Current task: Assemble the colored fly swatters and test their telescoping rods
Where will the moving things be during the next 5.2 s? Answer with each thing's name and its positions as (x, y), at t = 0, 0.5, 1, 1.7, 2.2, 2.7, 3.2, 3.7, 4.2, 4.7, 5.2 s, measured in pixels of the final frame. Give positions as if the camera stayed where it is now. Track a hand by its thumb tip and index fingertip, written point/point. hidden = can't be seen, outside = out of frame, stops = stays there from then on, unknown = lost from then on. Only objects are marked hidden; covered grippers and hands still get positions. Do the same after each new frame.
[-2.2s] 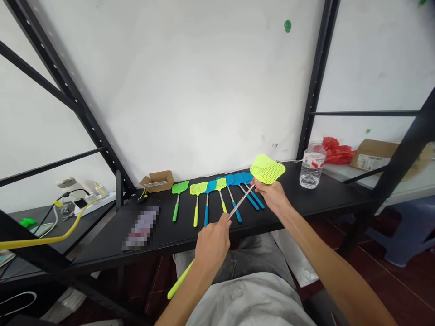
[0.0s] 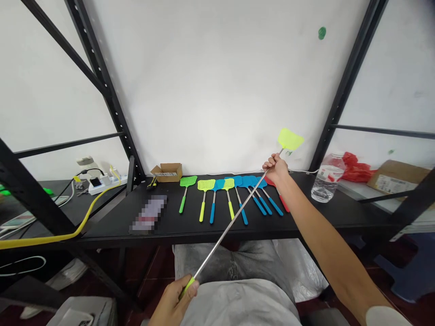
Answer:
yellow fly swatter: (238, 214) (229, 208) (231, 195) (247, 210) (204, 184) (205, 196) stops
green fly swatter: (186, 193) (186, 193) (186, 193) (186, 193) (186, 193) (186, 192) (185, 192) (222, 180) (242, 206) (244, 207) (247, 205)
left hand: (200, 282)/(193, 303) (206, 264)/(207, 279) (227, 222)/(227, 234) (235, 233)/(237, 246) (194, 204)/(195, 191) (190, 204)/(188, 199) (181, 201)/(181, 191) (206, 194)/(211, 186) (241, 215)/(243, 219) (240, 213)/(239, 227) (231, 220)/(221, 232)
right hand: (277, 152)/(274, 156) (249, 164)/(246, 173) (230, 187)/(227, 199) (259, 179)/(255, 177) (232, 263)/(225, 261) (227, 289)/(219, 290) (229, 279)/(221, 281) (245, 196)/(237, 193) (249, 194)/(243, 194) (253, 191)/(252, 190) (282, 178)/(281, 177)

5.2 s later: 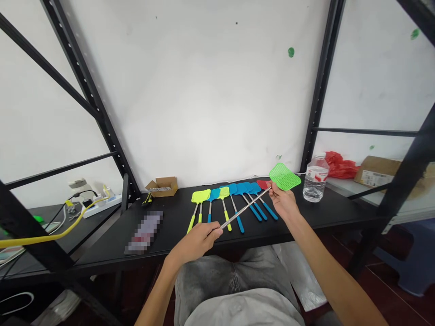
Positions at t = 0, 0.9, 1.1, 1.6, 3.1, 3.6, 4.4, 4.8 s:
green fly swatter: (239, 213) (239, 217) (238, 215) (238, 216) (255, 224) (237, 218) (232, 233) (227, 234)
left hand: (224, 230)/(216, 243) (233, 227)/(228, 243) (232, 226)/(229, 240) (237, 225)/(236, 240) (254, 305)/(245, 313) unknown
right hand: (270, 183)/(271, 182) (256, 189)/(251, 200) (255, 189)/(249, 196) (243, 197)/(239, 208) (262, 184)/(261, 196) (240, 207)/(238, 221) (235, 230)/(227, 236) (227, 200)/(225, 211)

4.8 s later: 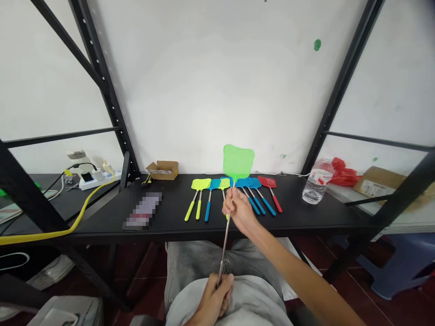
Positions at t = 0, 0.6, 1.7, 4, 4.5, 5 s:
yellow fly swatter: (194, 197) (194, 197) (194, 197) (194, 197) (194, 197) (179, 191)
green fly swatter: (228, 222) (221, 251) (183, 195) (171, 196) stops
red fly swatter: (272, 192) (272, 192) (272, 192) hidden hidden (232, 196)
yellow fly swatter: (200, 197) (200, 197) (200, 197) (200, 197) (200, 197) (183, 191)
yellow fly swatter: (224, 194) (224, 194) (224, 194) (224, 194) (190, 190) (189, 190)
blue fly swatter: (209, 197) (209, 197) (209, 197) (209, 197) (187, 190) (186, 190)
blue fly swatter: (235, 196) (235, 196) (235, 196) (197, 190) (193, 190) (193, 189)
blue fly swatter: (247, 194) (247, 194) (247, 194) (201, 189) (197, 190) (195, 190)
blue fly swatter: (253, 194) (253, 194) (253, 194) (205, 190) (200, 190) (198, 190)
blue fly swatter: (262, 196) (262, 196) (262, 196) (217, 195) (205, 193) (203, 193)
left hand: (230, 272)/(227, 292) (230, 272)/(227, 286) (183, 210)/(183, 195) (208, 214)/(215, 203) (212, 214)/(205, 202) (198, 209)/(201, 202)
right hand: (233, 189)/(229, 199) (219, 251)/(214, 264) unknown

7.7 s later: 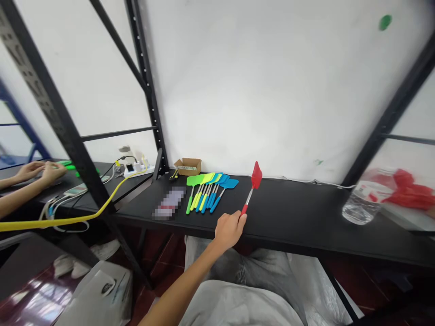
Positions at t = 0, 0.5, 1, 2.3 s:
red fly swatter: (249, 196) (253, 196) (248, 190) (263, 184)
left hand: (246, 217)/(241, 226) (246, 217)/(242, 226) (242, 210)/(243, 215) (257, 190)/(252, 202)

